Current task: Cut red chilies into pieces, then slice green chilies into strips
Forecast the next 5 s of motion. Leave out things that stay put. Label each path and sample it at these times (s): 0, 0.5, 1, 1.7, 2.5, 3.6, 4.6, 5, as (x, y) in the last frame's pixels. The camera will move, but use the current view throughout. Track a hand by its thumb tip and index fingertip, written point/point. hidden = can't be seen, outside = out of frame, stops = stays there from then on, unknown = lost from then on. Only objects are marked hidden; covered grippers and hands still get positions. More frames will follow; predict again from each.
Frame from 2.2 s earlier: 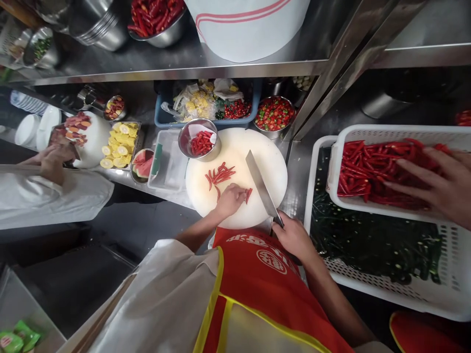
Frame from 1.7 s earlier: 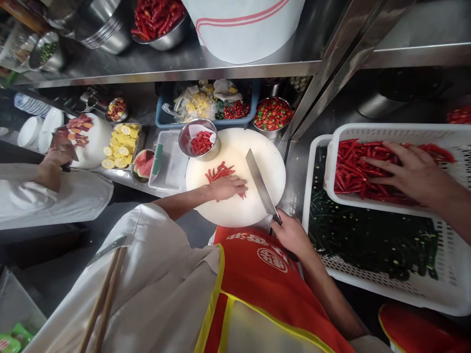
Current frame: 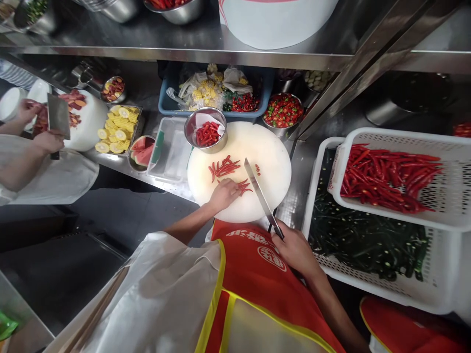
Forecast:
cleaver with black handle: (262, 197) (261, 205) (259, 198) (265, 201) (253, 174) (260, 194) (267, 187) (263, 189)
small bunch of red chilies: (242, 186) (243, 185) (242, 186) (241, 176) (201, 134) hidden hidden hidden
small bunch of red chilies: (224, 167) (224, 167) (224, 167) (224, 167) (224, 167) (229, 168) (243, 174) (240, 173)
left hand: (240, 191)/(238, 192) (246, 192)/(246, 193) (243, 192)/(245, 192) (242, 180)/(244, 178) (200, 133)/(201, 132) (231, 171)/(231, 173) (243, 177)/(243, 178) (243, 178)/(242, 179)
right hand: (275, 232)/(268, 219) (278, 241)/(267, 226) (275, 228)/(269, 226) (276, 233)/(281, 237) (263, 211)/(267, 212) (271, 225)/(264, 221) (276, 220)/(271, 215) (272, 222)/(266, 215)

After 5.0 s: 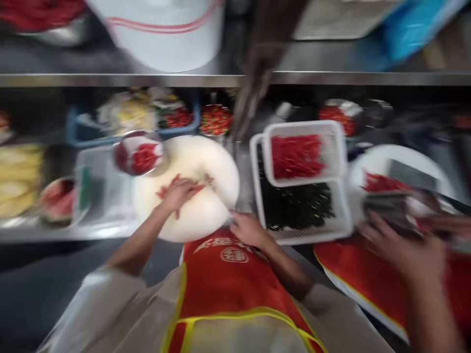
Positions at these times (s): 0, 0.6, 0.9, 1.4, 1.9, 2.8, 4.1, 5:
cleaver with black handle: (219, 196) (215, 189) (214, 189) (217, 190) (226, 203) (216, 195) (222, 194) (215, 192)

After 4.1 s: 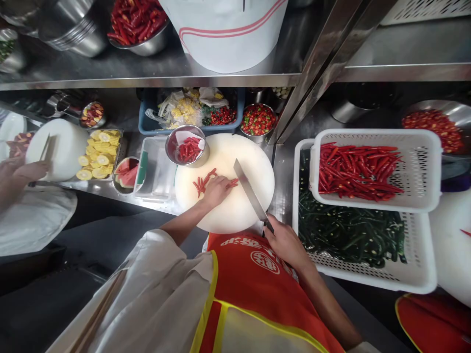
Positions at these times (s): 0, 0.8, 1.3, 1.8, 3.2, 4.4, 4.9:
cleaver with black handle: (252, 196) (246, 193) (251, 193) hidden (252, 194) (236, 185) (250, 187)
small bunch of red chilies: (203, 182) (203, 182) (203, 182) (203, 182) (203, 182) (223, 172) (224, 180)
left hand: (229, 187)/(230, 186) (231, 187)/(233, 188) (226, 187)/(226, 189) (236, 177)/(235, 179) (227, 174)/(226, 177) (226, 175)/(230, 176) (221, 174)/(226, 175)

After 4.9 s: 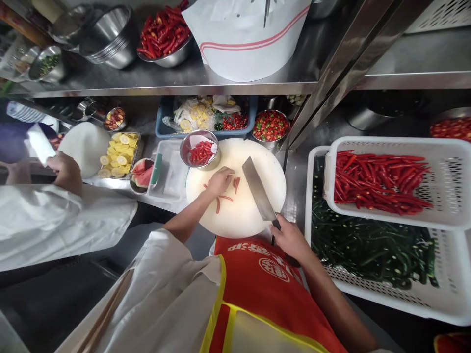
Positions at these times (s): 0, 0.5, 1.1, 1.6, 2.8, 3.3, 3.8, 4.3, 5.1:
cleaver with black handle: (261, 192) (260, 192) (258, 193) (249, 201) (252, 190) (256, 200) (257, 210) (252, 205) (251, 203)
small bunch of red chilies: (235, 183) (235, 187) (235, 185) (233, 188) (232, 187) (214, 192) (219, 200) (219, 189) (226, 196)
left hand: (231, 177)/(237, 179) (235, 188)/(236, 188) (239, 191)/(235, 189) (233, 192)/(236, 189) (235, 186)/(240, 185) (211, 169)/(213, 166) (220, 192)/(225, 191) (225, 190)/(229, 185) (228, 197)/(230, 199)
right hand: (272, 224)/(267, 219) (271, 225)/(267, 218) (270, 228)/(264, 220) (265, 233)/(258, 221) (267, 222)/(262, 211) (269, 233)/(263, 223) (266, 237)/(264, 228) (259, 237)/(260, 230) (251, 238)/(254, 230)

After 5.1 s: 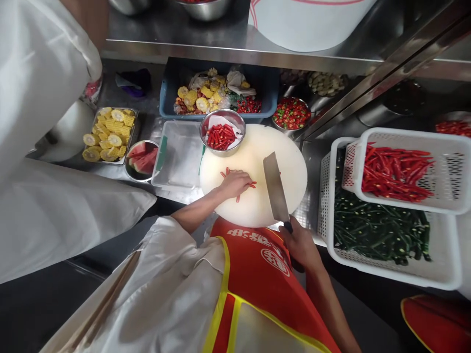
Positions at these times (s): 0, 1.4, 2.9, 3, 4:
cleaver with black handle: (277, 191) (278, 192) (287, 194) (283, 193) (279, 181)
small bunch of red chilies: (249, 183) (260, 180) (258, 181) (257, 176) (257, 168)
left hand: (249, 185)/(250, 188) (263, 183)/(261, 185) (251, 176)/(259, 180) (255, 176)/(260, 177) (260, 171)/(259, 171)
right hand: (281, 226)/(279, 219) (286, 228)/(281, 221) (286, 225)/(290, 225) (286, 224)/(288, 224) (284, 212)/(284, 212)

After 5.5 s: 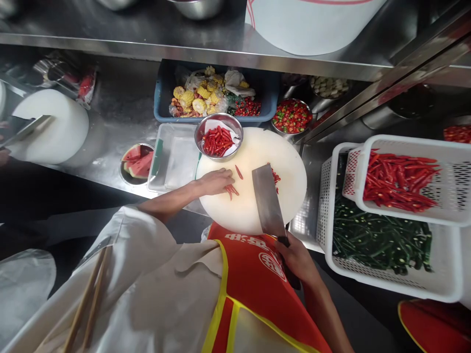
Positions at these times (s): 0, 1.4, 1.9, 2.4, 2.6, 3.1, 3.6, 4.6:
cleaver with black handle: (269, 204) (259, 197) (258, 195) (258, 188) (258, 193) (256, 195) (271, 194) (260, 199)
small bunch of red chilies: (230, 188) (244, 180) (244, 181) (243, 183) (243, 183) (244, 181) (245, 189) (243, 182)
left hand: (230, 191)/(235, 187) (242, 185)/(241, 183) (244, 187)/(244, 189) (244, 186)/(247, 188) (244, 186)/(247, 188) (244, 185)/(247, 188) (243, 184)/(244, 190) (241, 186)/(243, 185)
right hand: (274, 240)/(273, 241) (269, 232)/(264, 220) (270, 234)/(266, 224) (266, 221)/(263, 214) (268, 228)/(265, 220) (268, 229)/(264, 220) (278, 229)/(276, 231) (274, 234)/(268, 222)

